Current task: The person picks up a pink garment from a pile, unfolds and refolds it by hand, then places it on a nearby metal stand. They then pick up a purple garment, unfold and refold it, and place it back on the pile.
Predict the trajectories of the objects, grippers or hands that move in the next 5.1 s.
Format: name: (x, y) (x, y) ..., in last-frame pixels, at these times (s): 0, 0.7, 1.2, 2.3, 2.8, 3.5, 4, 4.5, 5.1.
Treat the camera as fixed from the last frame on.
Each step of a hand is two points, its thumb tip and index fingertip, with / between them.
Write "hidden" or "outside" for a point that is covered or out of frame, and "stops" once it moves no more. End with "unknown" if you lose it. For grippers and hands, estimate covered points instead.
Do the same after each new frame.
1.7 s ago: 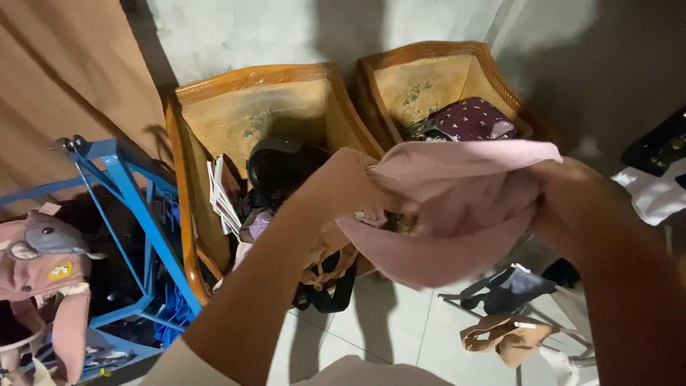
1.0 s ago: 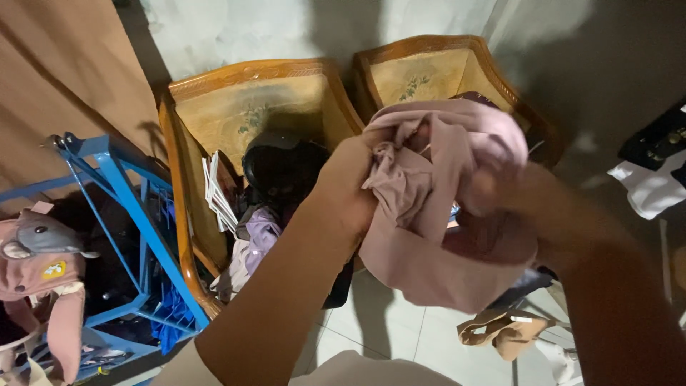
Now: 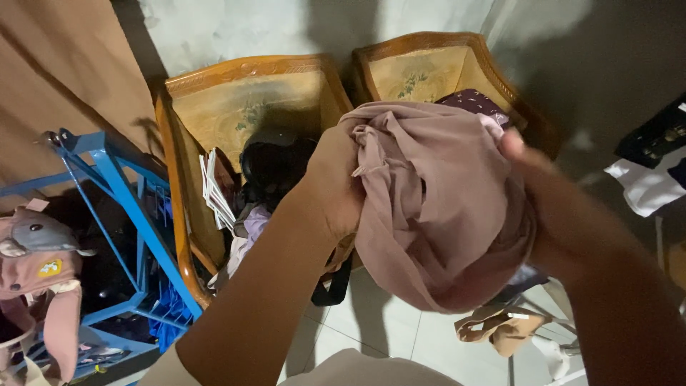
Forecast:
pink underwear: (442, 202) (459, 212) (464, 194) (465, 190) (445, 199) (452, 192) (460, 192) (455, 199) (442, 184)
left hand: (386, 118)/(399, 130) (414, 133)/(440, 137) (447, 124)/(449, 135) (469, 120)/(468, 125) (435, 121)/(434, 131) (447, 126)/(442, 120) (449, 148)/(442, 123) (439, 153)/(444, 145) (369, 108)/(388, 162)
right hand: (500, 140)/(454, 154) (491, 139)/(488, 171) (500, 124)/(489, 145) (495, 140)/(487, 158) (457, 183)/(448, 186) (468, 177)/(455, 171) (507, 146)/(494, 174) (498, 146)/(476, 179) (514, 168)/(511, 154)

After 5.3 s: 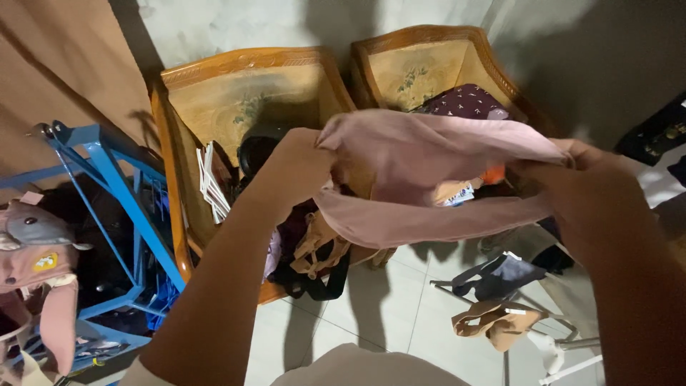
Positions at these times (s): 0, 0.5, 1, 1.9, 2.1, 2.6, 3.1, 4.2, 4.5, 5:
pink underwear: (434, 172) (435, 192) (488, 185) (434, 183) (430, 184) (440, 186) (452, 182) (414, 197) (424, 199) (421, 188)
left hand: (328, 160)/(333, 174) (339, 153)/(346, 136) (402, 181)/(446, 241) (433, 85)/(442, 157) (448, 135)/(468, 148) (416, 110)/(431, 121) (469, 109)/(469, 88) (389, 160)/(397, 143) (393, 141)/(398, 125) (400, 134)/(414, 134)
right hand: (514, 169)/(517, 152) (571, 193)/(554, 181) (582, 146)/(533, 136) (524, 149)/(462, 155) (474, 137)/(447, 150) (488, 143)/(468, 132) (497, 96)/(445, 101) (441, 160)/(438, 196) (462, 135)/(455, 186) (457, 150)/(444, 156)

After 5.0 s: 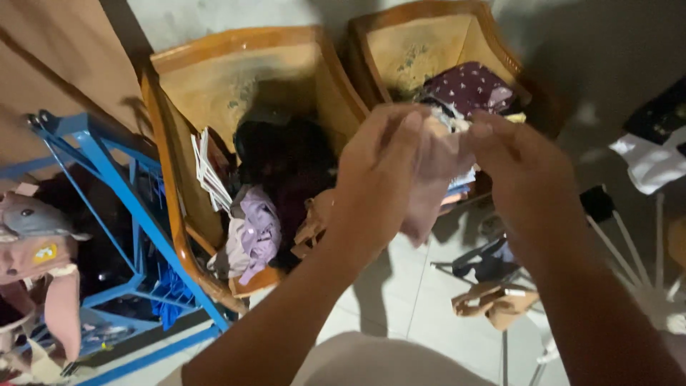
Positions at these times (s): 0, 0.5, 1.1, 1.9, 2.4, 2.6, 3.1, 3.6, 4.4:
pink underwear: (434, 177) (426, 201) (400, 180) (377, 175) (399, 163) (401, 164) (435, 197) (430, 174) (461, 169)
left hand: (414, 119)/(429, 118) (413, 117)/(413, 117) (410, 169)/(398, 166) (373, 148)/(351, 140) (334, 126)/(335, 135) (323, 127)/(337, 136) (428, 163)/(453, 173) (405, 121)/(413, 136) (490, 164)/(509, 169)
right hand: (475, 135)/(459, 141) (439, 137)/(447, 128) (407, 169)/(384, 167) (419, 158)/(430, 208) (493, 117)/(472, 168) (492, 113)/(474, 170) (455, 130)/(463, 184) (495, 123)/(490, 177) (497, 104)/(433, 128)

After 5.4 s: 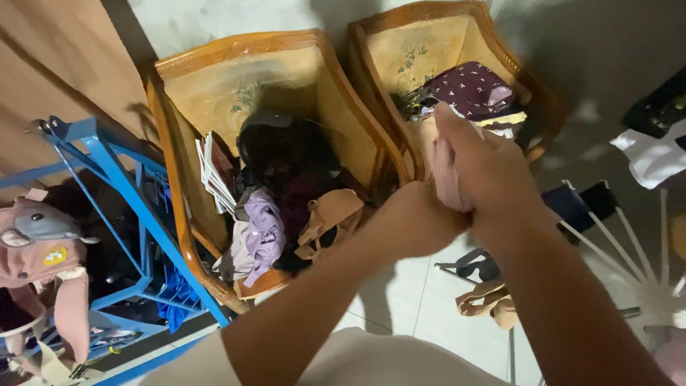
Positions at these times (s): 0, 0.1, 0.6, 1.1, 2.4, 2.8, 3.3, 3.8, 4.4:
pink underwear: (448, 177) (441, 176) (435, 177) (433, 179) (480, 156) (448, 159) (413, 168) (456, 164) (467, 166)
left hand: (462, 219)/(451, 229) (452, 215)/(442, 226) (443, 207)/(430, 223) (446, 208)/(434, 223) (421, 173)/(416, 203) (404, 145)/(420, 143) (394, 164)/(402, 143) (364, 78)/(386, 89) (458, 134)/(452, 84)
right hand: (441, 112)/(440, 153) (445, 121)/(447, 139) (456, 112)/(442, 152) (460, 119)/(443, 185) (582, 81)/(590, 68) (573, 115)/(574, 90) (444, 191)/(442, 187) (541, 102)/(509, 83) (530, 116)/(502, 92)

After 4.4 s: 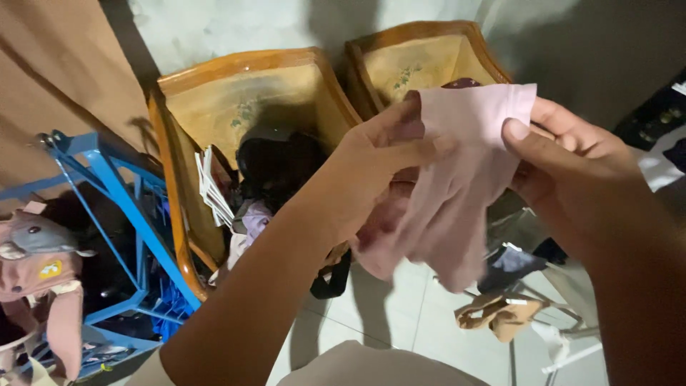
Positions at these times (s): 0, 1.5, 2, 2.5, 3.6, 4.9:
pink underwear: (456, 177) (444, 303) (461, 348) (471, 342) (499, 327) (494, 338)
left hand: (445, 147)/(440, 101) (430, 288)/(429, 289) (437, 340)/(431, 343) (462, 344)/(463, 340) (506, 309)/(509, 313) (491, 332)/(475, 337)
right hand: (512, 130)/(486, 108) (468, 284)/(456, 281) (470, 333)/(463, 334) (482, 340)/(483, 332) (507, 340)/(502, 339) (488, 349)/(485, 349)

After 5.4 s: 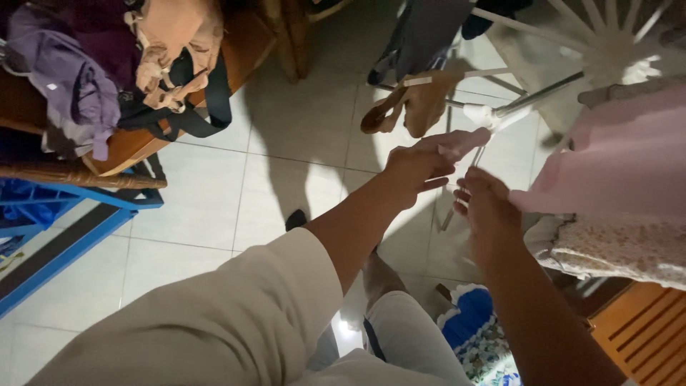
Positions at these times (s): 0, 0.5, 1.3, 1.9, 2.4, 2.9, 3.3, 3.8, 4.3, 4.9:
pink underwear: (452, 145) (435, 154) (391, 49) (391, 49) (391, 49) (391, 49) (391, 49) (391, 49) hidden hidden
metal drying stand with radial arms: (611, 56) (611, 56) (587, 68) (589, 66) (572, 62) (572, 62) (572, 62) hidden hidden hidden
left hand: (442, 149)/(446, 148) (435, 166)/(431, 146) (466, 204)/(448, 211) (420, 142)/(420, 151) (393, 127)/(400, 133) (349, 134)/(358, 141) (155, 126)/(184, 139) outside (33, 111)/(56, 105) (74, 79)/(97, 94)
right hand: (468, 173)/(469, 172) (465, 156)/(468, 175) (474, 199)/(502, 212) (448, 141)/(475, 142) (427, 105)/(458, 83) (428, 143)/(452, 116) (320, 88)/(339, 57) (5, 76)/(69, 44) (92, 62)/(103, 59) (119, 60)/(144, 55)

